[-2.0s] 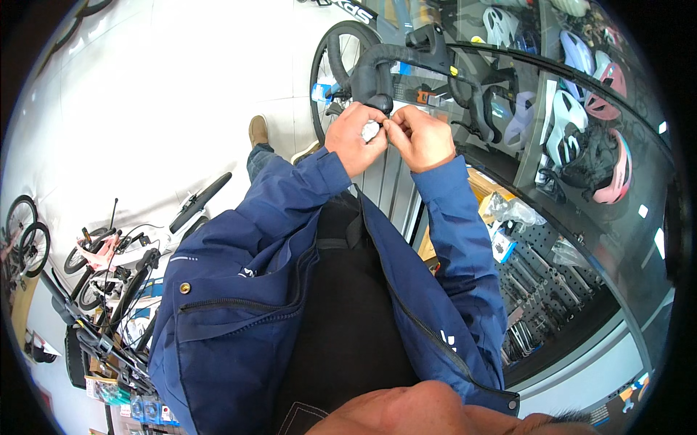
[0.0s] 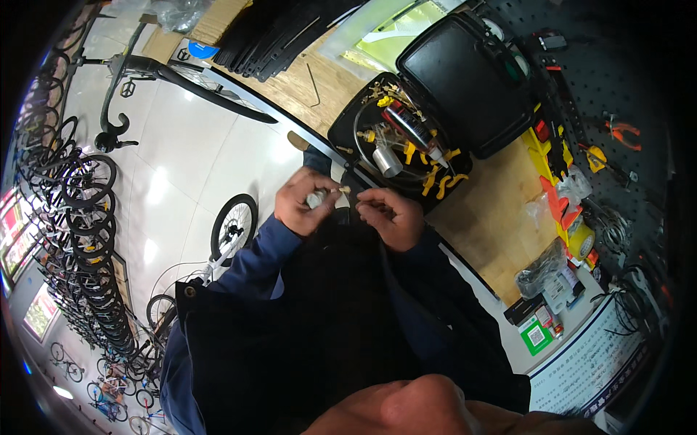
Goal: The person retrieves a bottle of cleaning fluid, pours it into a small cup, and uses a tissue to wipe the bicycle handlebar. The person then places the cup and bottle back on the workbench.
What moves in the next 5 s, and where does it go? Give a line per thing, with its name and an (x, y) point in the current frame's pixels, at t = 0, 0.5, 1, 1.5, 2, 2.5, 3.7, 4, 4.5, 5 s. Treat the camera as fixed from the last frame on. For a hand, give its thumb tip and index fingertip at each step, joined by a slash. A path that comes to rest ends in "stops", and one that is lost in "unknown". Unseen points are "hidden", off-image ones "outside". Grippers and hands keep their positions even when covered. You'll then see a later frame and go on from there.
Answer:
crumpled white tissue: (315, 199) (326, 156) (321, 157) (331, 199) (337, 195) (327, 179) (322, 168) stops
small brass bleed adapter: (345, 189) (343, 154) (349, 157) (363, 193) (360, 185) (354, 167) (335, 125) (335, 124) (336, 122) (332, 119)
left hand: (337, 197)/(335, 187) (342, 153)/(338, 137) (343, 162)/(340, 154) (355, 197)/(349, 190) (358, 191)/(354, 183) (351, 169)/(350, 164) (332, 130)/(347, 127) (333, 128)/(346, 127) stops
right hand: (363, 207)/(362, 196) (389, 205)/(390, 194) (390, 204)/(391, 192) (374, 198)/(379, 183) (373, 197)/(380, 184) (423, 193)/(431, 174) (431, 209)/(443, 206) (429, 209)/(434, 198) (421, 202)/(430, 185) (425, 204)/(424, 182)

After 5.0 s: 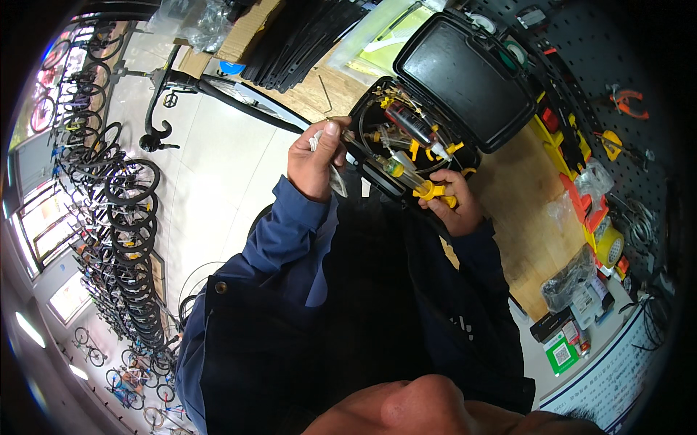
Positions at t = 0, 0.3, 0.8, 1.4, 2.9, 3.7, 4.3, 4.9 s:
crumpled white tissue: (325, 158) (325, 158) (338, 160) (350, 173) (176, 164) (184, 149) (184, 141) (185, 140)
yellow-handled syringe with hose: (413, 181) (412, 180) (415, 171) (440, 156) (418, 183) stops
small brass bleed adapter: (332, 119) (333, 120) (352, 126) (372, 144) (181, 149) (155, 138) (158, 136) (162, 132)
left hand: (331, 122)/(347, 123) (333, 123)/(348, 123) (352, 130)/(359, 127) (370, 150)/(377, 141) (173, 162)/(173, 153) (170, 145)/(173, 144) stops
right hand: (431, 200)/(431, 179) (428, 198)/(427, 176) (431, 186)/(434, 167) (373, 160)/(370, 151) (184, 151)/(184, 143) (149, 137)/(146, 137) (152, 137)/(149, 134) (154, 137)/(155, 127)

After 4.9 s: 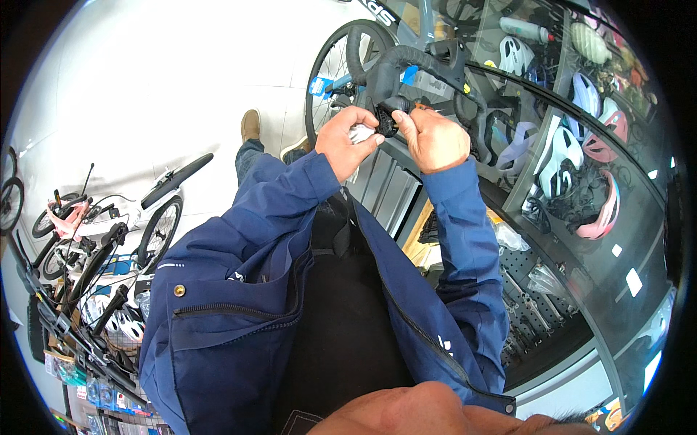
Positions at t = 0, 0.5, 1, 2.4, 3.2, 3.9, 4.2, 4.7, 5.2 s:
crumpled white tissue: (360, 134) (359, 132) (359, 132) (438, 236) (400, 299) stops
small brass bleed adapter: (394, 115) (394, 121) (393, 116) (430, 151) hidden hidden hidden hidden hidden
left hand: (379, 141)/(372, 126) (379, 139)/(371, 125) (378, 139)/(371, 124) (427, 219)/(432, 204) (391, 285)/(396, 282) (378, 276)/(381, 274) (383, 278)/(385, 274) (394, 293)/(396, 290) (396, 265)/(405, 259)
right hand: (397, 116)/(418, 128) (399, 122)/(417, 126) (397, 118)/(414, 122) (435, 222)/(432, 219) (394, 290)/(391, 290) (388, 295)/(394, 293) (370, 297)/(382, 292) (378, 303)/(391, 299) (379, 295)/(389, 296)

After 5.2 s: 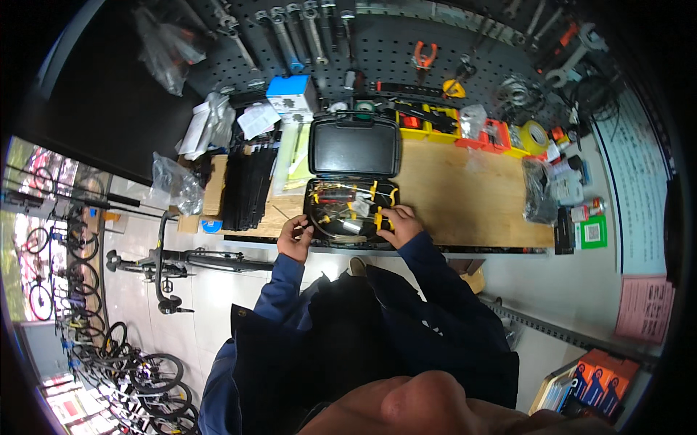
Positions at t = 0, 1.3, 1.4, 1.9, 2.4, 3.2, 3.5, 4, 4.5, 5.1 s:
left hand: (311, 228)/(303, 217) (321, 212)/(325, 202) (330, 217)/(337, 208) (379, 241)/(388, 236) (396, 252)/(404, 244) (347, 227)/(347, 215) (317, 235)/(314, 223) (279, 287)/(276, 279) (297, 313)/(295, 304) (307, 296)/(307, 290)
right hand: (380, 232)/(384, 211) (428, 301)/(452, 299) (427, 315)/(451, 314) (421, 325)/(440, 324) (420, 318)/(435, 313) (414, 268)/(427, 257) (401, 255)/(407, 244) (396, 263)/(386, 261) (396, 284)/(391, 286) (429, 262)/(425, 259)

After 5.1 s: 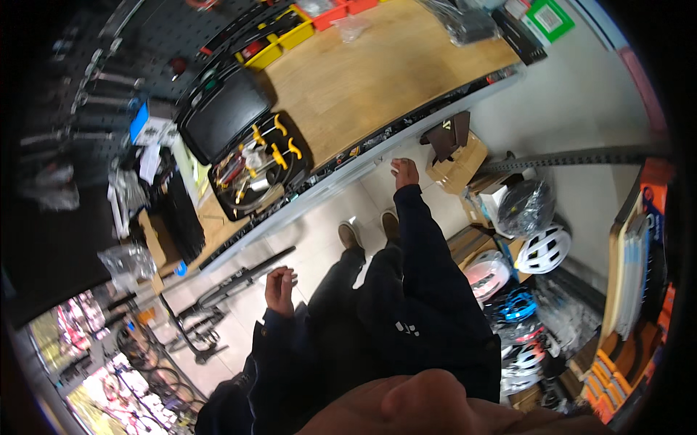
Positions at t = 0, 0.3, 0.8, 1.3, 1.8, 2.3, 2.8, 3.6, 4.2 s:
gray metal cabinet door: (419, 136) (430, 130) (456, 153) (460, 178) (440, 145) (430, 131) (433, 129) (452, 170) (454, 168)
left hand: (285, 275)/(285, 268) (280, 275)/(279, 271) (296, 269)/(296, 266) (311, 261)/(309, 258) (307, 257)/(307, 252) (298, 268)/(297, 263) (255, 245)/(251, 236) (370, 210)/(383, 203) (363, 228)/(372, 220)
right hand: (402, 159)/(397, 159) (391, 147)/(389, 146) (438, 189)/(429, 188) (446, 192)/(437, 193) (399, 162)/(396, 162) (389, 172)/(393, 167) (398, 162)/(395, 160) (443, 190)/(433, 188) (445, 189)/(436, 189)

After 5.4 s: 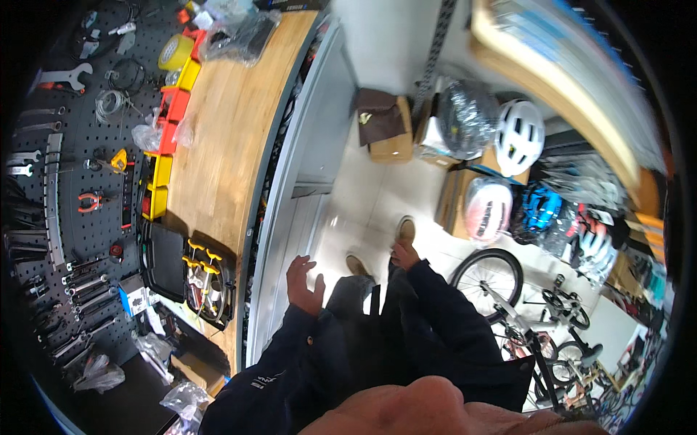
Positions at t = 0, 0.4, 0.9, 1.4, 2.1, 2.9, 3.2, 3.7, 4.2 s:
left hand: (320, 277)/(313, 265) (338, 239)/(333, 220) (403, 266)/(398, 262) (448, 352)/(444, 346) (417, 374)/(417, 369) (339, 365)/(336, 358) (365, 385)/(364, 377) (370, 391)/(368, 385) (278, 328)/(274, 322)
right hand: (394, 245)/(392, 240) (492, 307)/(485, 293) (457, 380)/(458, 362) (461, 414)/(457, 402) (449, 402)/(455, 391) (417, 393)/(400, 384) (434, 408)/(418, 397) (444, 402)/(431, 399) (405, 317)/(388, 314)

